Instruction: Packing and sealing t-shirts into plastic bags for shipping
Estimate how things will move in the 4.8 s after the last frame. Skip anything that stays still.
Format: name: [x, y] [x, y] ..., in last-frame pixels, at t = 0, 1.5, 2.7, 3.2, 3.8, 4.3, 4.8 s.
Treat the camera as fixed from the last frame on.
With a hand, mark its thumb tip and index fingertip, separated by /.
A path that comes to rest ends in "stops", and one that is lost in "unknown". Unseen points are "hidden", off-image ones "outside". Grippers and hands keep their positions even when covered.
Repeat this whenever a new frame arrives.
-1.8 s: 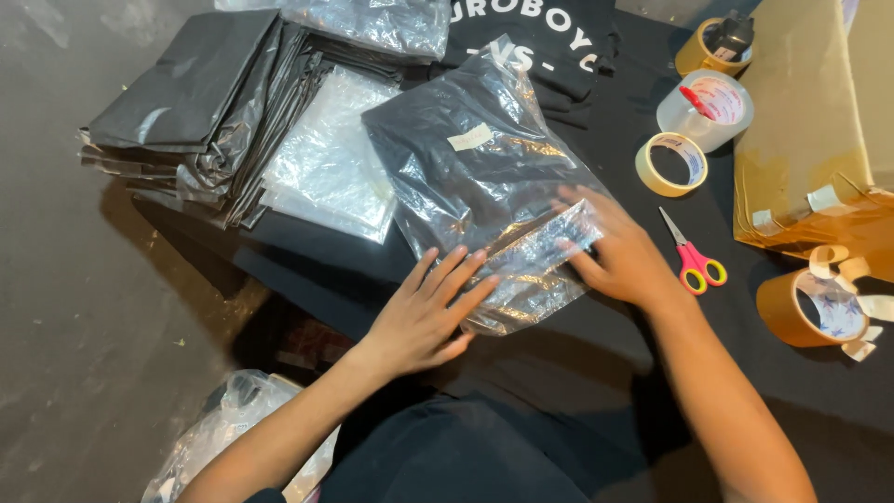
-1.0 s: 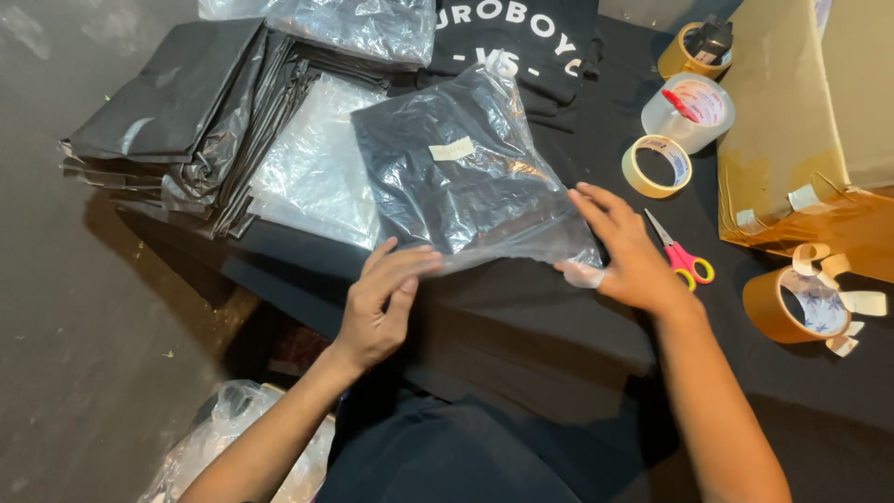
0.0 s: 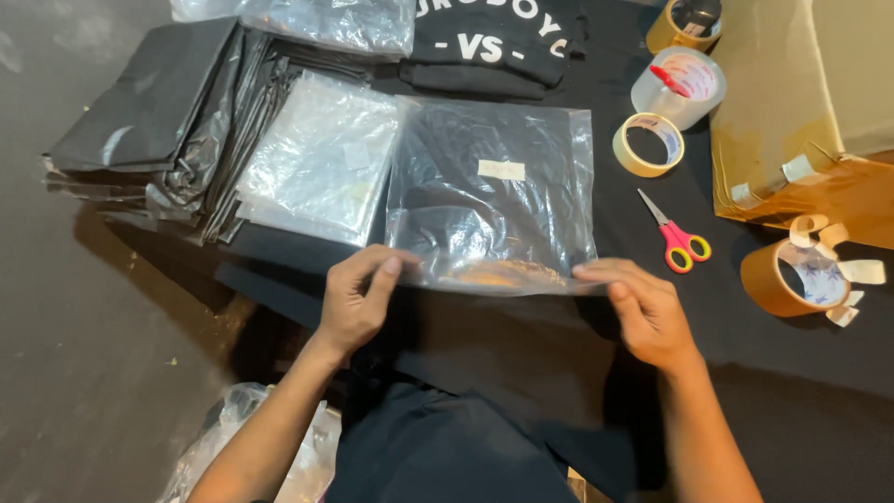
left hand: [396, 256]/[418, 263] [405, 227]/[391, 230] [488, 220]/[456, 169] [490, 175]/[484, 135] [479, 169]/[477, 136] [479, 169]/[477, 138] [491, 182]/[471, 146]
right hand: [614, 282]/[579, 278] [584, 231]/[595, 251] [591, 217]/[611, 207] [515, 182]/[525, 142] [531, 176]/[522, 145] [529, 177]/[522, 146] [515, 183]/[523, 148]

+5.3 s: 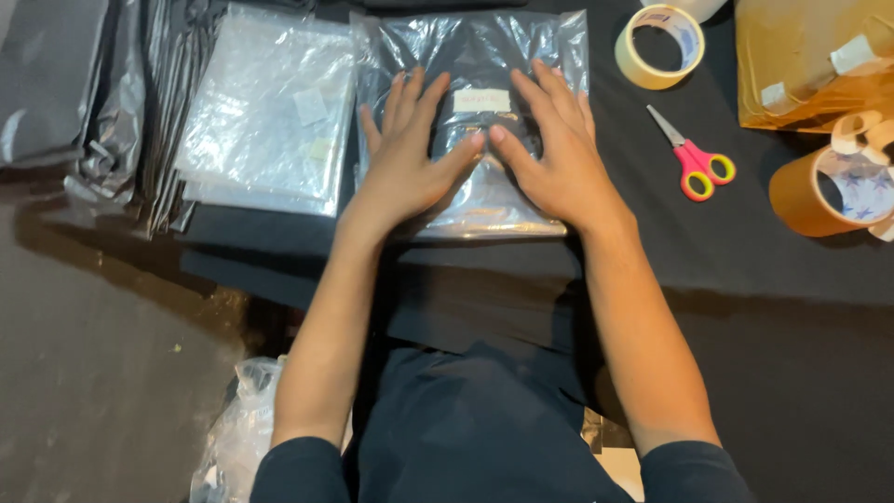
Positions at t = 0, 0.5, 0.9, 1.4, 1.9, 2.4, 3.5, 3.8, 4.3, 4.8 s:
small masking tape label: [884, 228] [884, 228] [884, 228] [884, 228] [884, 228] hidden [881, 220] outside outside outside
brown packing tape roll with labels: [831, 191] [831, 191] [831, 191] [831, 191] [831, 191] [831, 191] [870, 190] [868, 186] [887, 191] outside
left hand: [480, 140]/[449, 78] [490, 190]/[444, 103] [475, 180]/[442, 107] [464, 169]/[443, 108] [448, 155]/[441, 107] [444, 153]/[439, 106] outside outside outside outside
right hand: [496, 133]/[513, 74] [517, 148]/[530, 102] [531, 145]/[529, 107] [524, 149]/[529, 106] [530, 148]/[532, 105] [528, 144]/[526, 106] [884, 226]/outside outside outside outside

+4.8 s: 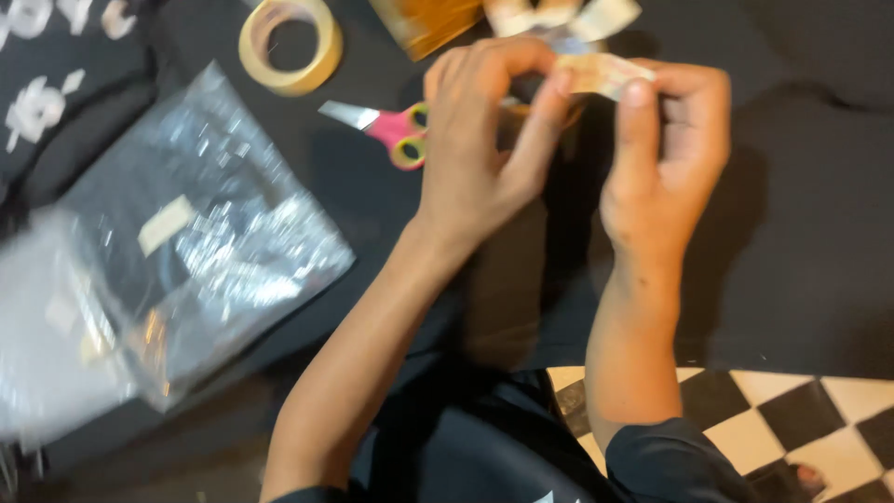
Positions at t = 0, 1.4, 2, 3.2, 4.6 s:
small masking tape label: [603, 75] [83, 316] [145, 300] [163, 278] [174, 271]
brown packing tape roll with labels: [531, 81] [401, 154] stops
left hand: [558, 84]/[552, 72] [143, 304]/[60, 246] [152, 317]/[115, 283] [178, 281]/[173, 291] [173, 271]/[127, 261]
right hand: [645, 87]/[644, 83] [124, 288]/[126, 291] [182, 277]/[204, 279] [195, 250]/[218, 259] [206, 248]/[200, 198]

